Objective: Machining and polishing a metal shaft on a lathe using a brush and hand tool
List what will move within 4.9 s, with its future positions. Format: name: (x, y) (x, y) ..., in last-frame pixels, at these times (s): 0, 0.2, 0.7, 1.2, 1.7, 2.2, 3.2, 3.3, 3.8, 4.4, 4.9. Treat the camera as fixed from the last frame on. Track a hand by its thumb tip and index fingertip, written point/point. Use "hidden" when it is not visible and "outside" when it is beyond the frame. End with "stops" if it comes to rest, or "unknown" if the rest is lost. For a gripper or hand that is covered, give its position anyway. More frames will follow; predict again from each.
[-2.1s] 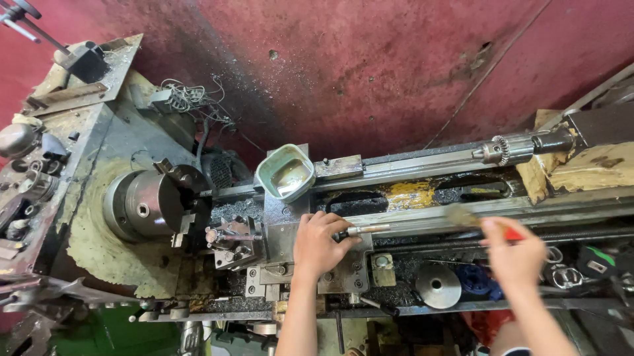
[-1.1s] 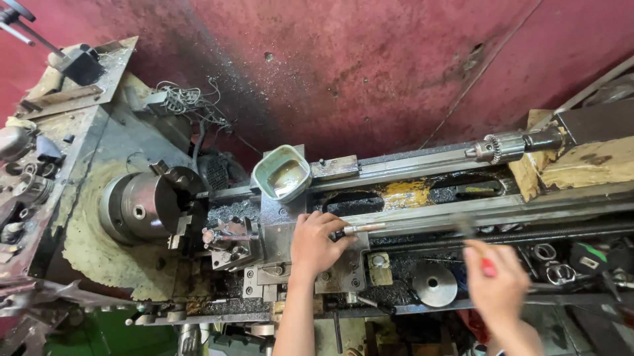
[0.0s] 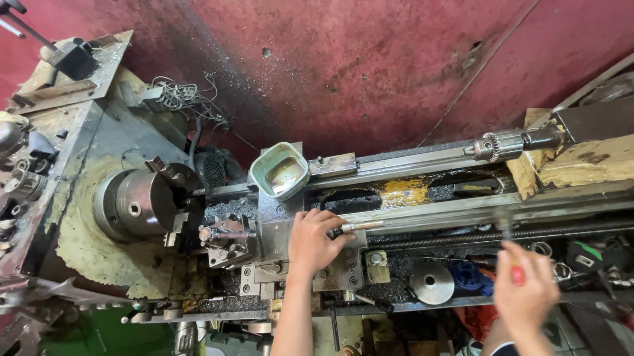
red-handled paintbrush: (510, 247) (434, 258) (416, 257) (549, 247) (525, 247) (401, 260) (404, 251) (416, 251) (557, 245) (504, 247) (387, 256)
right hand: (503, 251)/(507, 245) (427, 268)/(428, 255) (414, 266)/(413, 253) (553, 254)/(554, 242) (521, 250)/(523, 243) (396, 267)/(396, 254) (404, 259)/(398, 248) (417, 258)/(414, 247) (563, 247)/(566, 238) (500, 251)/(502, 244) (383, 261)/(380, 251)

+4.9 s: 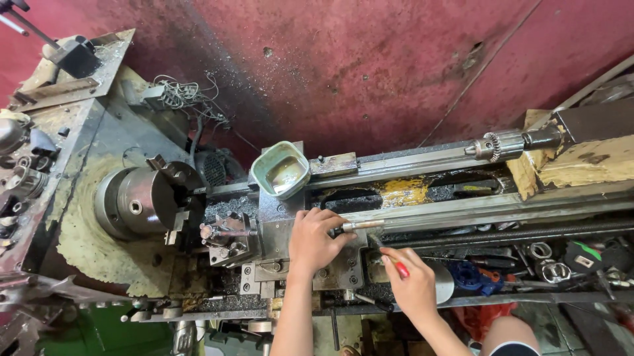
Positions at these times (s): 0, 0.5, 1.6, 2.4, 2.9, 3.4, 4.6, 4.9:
red-handled paintbrush: (388, 256) (465, 252) (481, 257) (422, 258) (540, 242) (394, 256) (408, 212) (397, 208)
right hand: (384, 261)/(381, 251) (470, 259)/(470, 247) (485, 256)/(483, 250) (419, 268)/(418, 256) (541, 241)/(542, 235) (388, 263)/(387, 252) (404, 211)/(408, 214) (398, 207)/(397, 205)

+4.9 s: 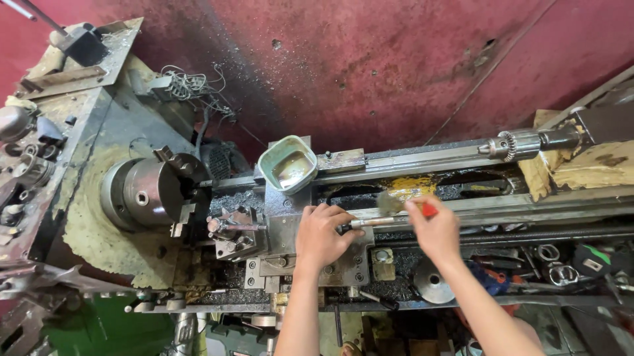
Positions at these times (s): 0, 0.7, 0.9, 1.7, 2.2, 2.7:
red-handled paintbrush: (406, 207) (440, 203) (406, 213) (451, 208) (517, 199) (490, 214)
right hand: (407, 205)/(406, 204) (439, 200)/(441, 202) (406, 212)/(408, 213) (456, 203)/(456, 205) (519, 191)/(525, 199) (499, 209)/(497, 213)

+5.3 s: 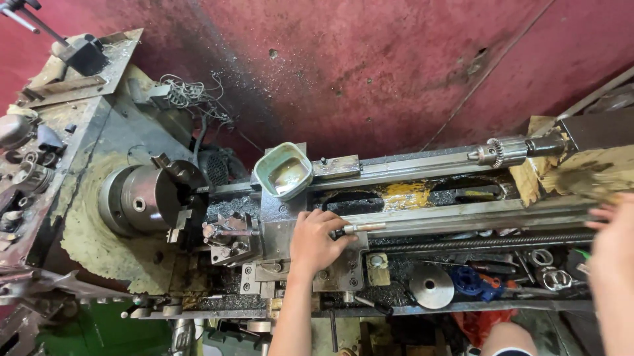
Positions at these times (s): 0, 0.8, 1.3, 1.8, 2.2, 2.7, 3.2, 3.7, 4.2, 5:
red-handled paintbrush: (602, 196) (564, 206) (591, 199) (614, 190) (538, 208) (509, 190) (517, 182) (524, 181) (556, 188) (563, 188)
right hand: (617, 197)/(607, 195) (590, 203)/(583, 206) (612, 199)/(609, 198) (624, 208)/(622, 196) (543, 198)/(541, 200) (499, 190)/(509, 191) (519, 186)/(517, 178) (510, 176)/(516, 171) (551, 178)/(554, 177) (555, 177)/(553, 177)

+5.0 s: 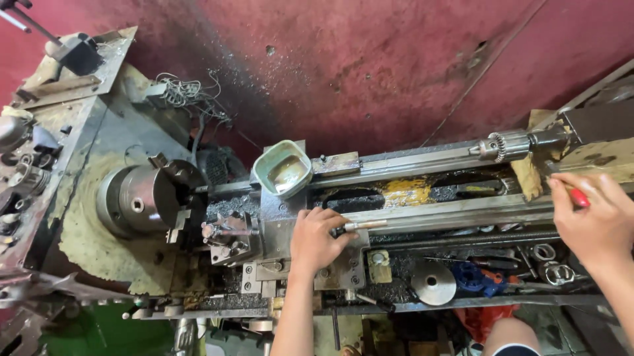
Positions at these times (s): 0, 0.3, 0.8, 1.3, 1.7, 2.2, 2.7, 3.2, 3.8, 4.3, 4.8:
red-handled paintbrush: (565, 186) (513, 199) (529, 191) (565, 193) (525, 196) (520, 195) (533, 197) (577, 193) (612, 187) (532, 203) (569, 198)
right hand: (557, 175)/(554, 175) (512, 200)/(515, 193) (523, 193)/(527, 187) (551, 196)/(554, 191) (518, 201)/(513, 195) (510, 202)/(511, 196) (521, 196)/(528, 190) (574, 194)/(575, 186) (598, 188)/(595, 190) (533, 201)/(534, 197) (561, 196)/(565, 195)

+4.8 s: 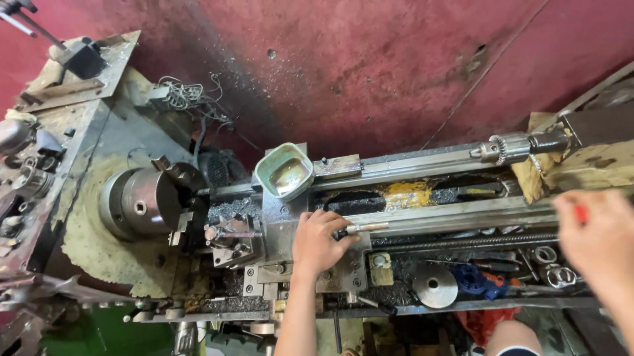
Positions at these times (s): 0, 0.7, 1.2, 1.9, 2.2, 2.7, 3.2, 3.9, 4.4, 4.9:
red-handled paintbrush: (571, 200) (508, 212) (456, 204) (294, 169) (293, 167) (307, 142) (369, 159) (374, 143) (383, 138) (393, 143)
metal shaft with dark end: (361, 228) (360, 226) (361, 226) (340, 229) (339, 232) (355, 224) (361, 225) stops
right hand: (563, 197)/(567, 197) (498, 219)/(503, 216) (451, 207)/(452, 201) (293, 178)/(291, 173) (293, 175)/(292, 171) (308, 148)/(308, 143) (370, 157)/(369, 152) (377, 135)/(377, 135) (379, 135)/(380, 136) (390, 139)/(390, 136)

